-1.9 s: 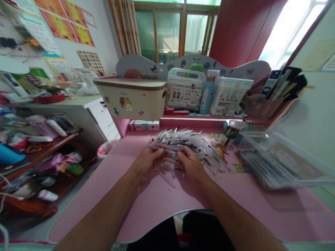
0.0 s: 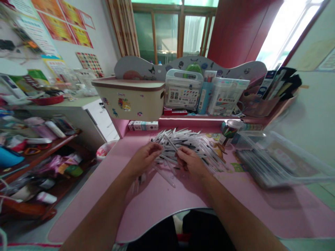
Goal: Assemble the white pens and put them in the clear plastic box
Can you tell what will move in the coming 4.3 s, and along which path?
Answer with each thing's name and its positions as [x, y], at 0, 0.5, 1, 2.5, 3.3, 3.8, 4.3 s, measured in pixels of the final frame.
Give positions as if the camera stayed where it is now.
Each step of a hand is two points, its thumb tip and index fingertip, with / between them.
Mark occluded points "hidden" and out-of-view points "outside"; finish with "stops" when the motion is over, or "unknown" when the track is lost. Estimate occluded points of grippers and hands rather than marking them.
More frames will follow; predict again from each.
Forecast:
white pen: [173, 146] [170, 151] [167, 156] [177, 159] [267, 134] hidden hidden
left hand: [162, 152]/[163, 152] [156, 144]/[157, 143] [157, 145]/[160, 148] [162, 144]/[162, 149] [155, 142]/[152, 140] stops
right hand: [176, 151]/[177, 157] [175, 156]/[174, 156] [170, 162]/[168, 164] [169, 161]/[166, 152] [269, 142]/[270, 146] unknown

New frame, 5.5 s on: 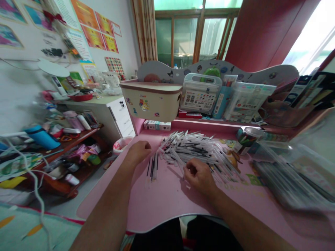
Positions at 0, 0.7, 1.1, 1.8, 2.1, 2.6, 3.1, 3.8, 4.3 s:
white pen: hidden [192, 162] [199, 151] [197, 150] [194, 153] [186, 159] [181, 160] [191, 149] [191, 149]
thin pen refill: [149, 166] [150, 166] [152, 157] [164, 156] [165, 159] [161, 164] hidden hidden hidden
left hand: [150, 152]/[149, 152] [150, 162]/[149, 163] [155, 153]/[152, 154] [175, 157]/[172, 156] [177, 163]/[174, 161] [173, 157]/[169, 155] [173, 160]/[177, 152] [172, 163]/[174, 160] [169, 163]/[171, 166]
right hand: [185, 169]/[187, 172] [189, 164]/[188, 163] [195, 155]/[196, 154] [204, 148]/[203, 149] [202, 148]/[202, 150] [194, 158]/[195, 158] [186, 171]/[183, 171] [193, 157]/[191, 155] [192, 159]/[189, 157]

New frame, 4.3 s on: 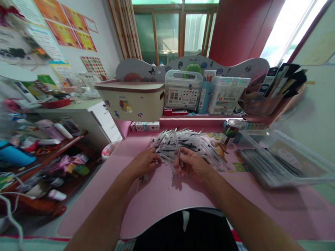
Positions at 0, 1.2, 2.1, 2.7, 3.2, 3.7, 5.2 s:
white pen: [177, 146] [176, 148] [172, 153] [173, 154] [172, 155] [173, 152] [173, 150]
right hand: [179, 156]/[176, 154] [179, 159]/[175, 158] [181, 160]/[177, 155] [182, 160]/[178, 155] [180, 160]/[178, 155] [179, 155]/[182, 152] [181, 154]/[183, 150]

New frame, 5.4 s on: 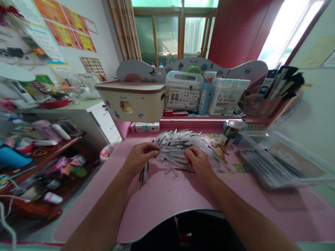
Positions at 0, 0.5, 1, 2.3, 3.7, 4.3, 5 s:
white pen: [174, 151] [174, 152] [173, 152] [173, 161] [175, 164] stops
right hand: [184, 150]/[187, 157] [184, 150]/[187, 157] [183, 152]/[185, 156] [175, 167]/[175, 167] [177, 169]/[174, 170] [174, 174]/[174, 172] [176, 172]/[174, 172]

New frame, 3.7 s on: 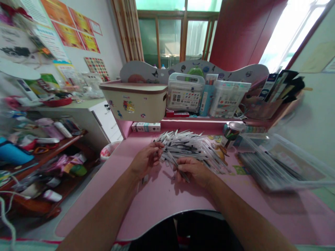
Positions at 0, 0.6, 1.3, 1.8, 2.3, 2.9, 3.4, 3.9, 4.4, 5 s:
white pen: [175, 164] [174, 165] [175, 164] [180, 162] [186, 158] [184, 156] [178, 156] [179, 158] stops
left hand: [161, 150]/[163, 147] [165, 152]/[163, 152] [163, 152]/[164, 148] [162, 156]/[163, 150] [167, 155]/[163, 152] [170, 153]/[168, 160] [171, 160]/[172, 157] [172, 162]/[165, 168] [173, 165]/[166, 170] [174, 164]/[168, 170]
right hand: [178, 169]/[175, 170] [174, 174]/[175, 172] [177, 172]/[175, 171] [177, 165]/[177, 162] [182, 158]/[180, 156] [183, 155]/[181, 154] [187, 152]/[185, 153] [189, 154]/[186, 155] stops

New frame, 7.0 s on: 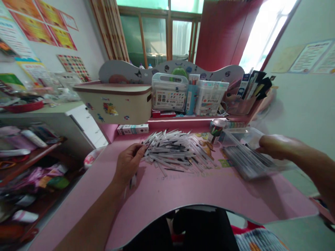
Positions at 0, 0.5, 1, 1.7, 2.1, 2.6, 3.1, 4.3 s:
thin pen refill: hidden hidden hidden [129, 175] [126, 173] [124, 171] [150, 159] [162, 162]
translucent white pen barrel: hidden hidden hidden hidden [174, 159] [173, 150] [182, 144] [177, 150]
left hand: [144, 148]/[145, 150] [138, 145]/[140, 147] [138, 145]/[139, 147] [127, 169]/[124, 169] [124, 169]/[123, 171] [128, 159]/[126, 162] [157, 159]/[154, 157] [168, 163]/[164, 161]

